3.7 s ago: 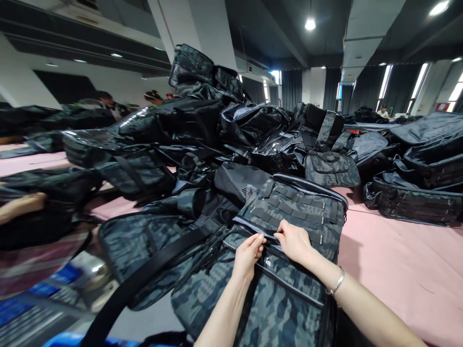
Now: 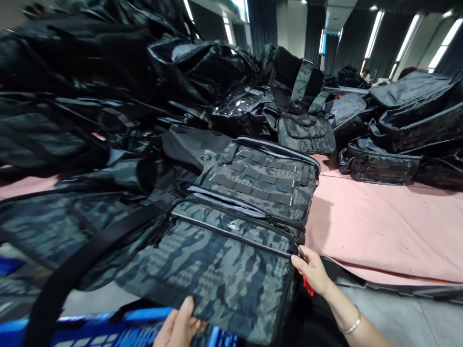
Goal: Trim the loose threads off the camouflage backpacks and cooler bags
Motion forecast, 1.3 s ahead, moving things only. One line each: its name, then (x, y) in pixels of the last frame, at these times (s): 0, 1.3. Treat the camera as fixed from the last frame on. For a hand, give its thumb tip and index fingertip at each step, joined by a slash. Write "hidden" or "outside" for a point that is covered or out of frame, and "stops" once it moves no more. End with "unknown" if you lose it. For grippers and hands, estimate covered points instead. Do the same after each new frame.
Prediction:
right hand: (293, 258)/(303, 266) (294, 268)/(292, 263)

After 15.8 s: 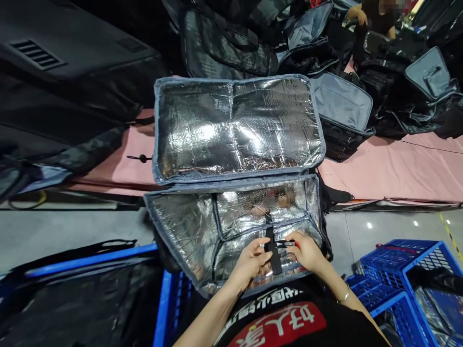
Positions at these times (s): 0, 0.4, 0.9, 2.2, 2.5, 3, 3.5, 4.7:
foil-lined camouflage cooler bag: (237, 188) (237, 190) (237, 189) (245, 189) (252, 193) (260, 205) stops
red-handled thread snips: (288, 244) (288, 237) (290, 242) (282, 235) (299, 239) (301, 219) (297, 218) (301, 212)
left hand: (274, 252)/(271, 242) (275, 251)/(272, 242) (278, 249)/(279, 242) (276, 246)/(277, 239) (250, 185)/(261, 193) (268, 201)/(274, 210) (271, 204)/(275, 210) (272, 205)/(276, 211)
right hand: (291, 247)/(285, 243) (288, 241)/(283, 236) (282, 249)/(284, 252) (280, 244)/(282, 236) (288, 240)/(292, 243) (296, 224)/(294, 209) (296, 221)/(293, 209) (304, 217)/(301, 216)

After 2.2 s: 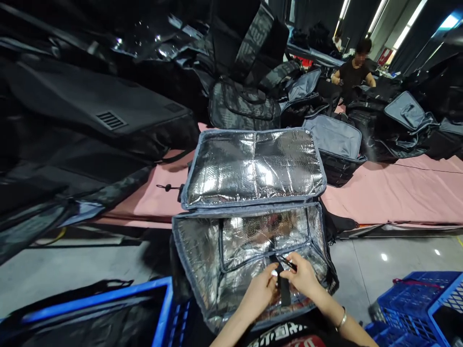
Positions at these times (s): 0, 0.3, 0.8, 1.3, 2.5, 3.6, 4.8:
foil-lined camouflage cooler bag: (252, 217) (258, 220) (267, 229) (267, 229) (265, 230) (267, 227) (267, 226)
red-handled thread snips: (287, 263) (304, 267) (303, 242) (299, 241) (303, 236) (292, 238) (287, 199)
left hand: (281, 274)/(282, 267) (259, 212)/(267, 219) (273, 225)/(279, 234) (276, 228)/(280, 235) (277, 229)/(280, 235) (276, 229)/(278, 237) (271, 203)/(273, 205)
right hand: (285, 273)/(286, 265) (293, 268)/(297, 271) (299, 246)/(296, 233) (298, 244)/(296, 233) (306, 240)/(304, 239) (295, 244)/(292, 239) (291, 201)/(289, 202)

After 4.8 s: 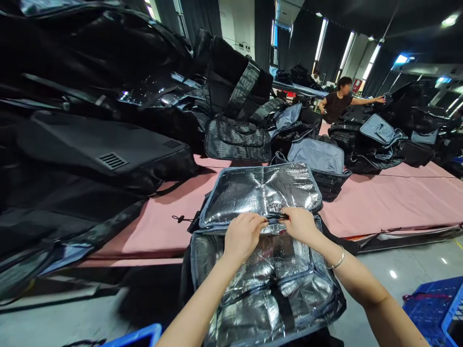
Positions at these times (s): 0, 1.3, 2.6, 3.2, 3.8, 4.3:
red-handled thread snips: (279, 217) (280, 216) (315, 200) (314, 203) (307, 208) (306, 211)
left hand: (265, 223)/(266, 224) (260, 223)/(261, 231) (264, 224)/(263, 223) (265, 234)/(266, 238) (259, 227)/(261, 229) (251, 231)/(253, 232)

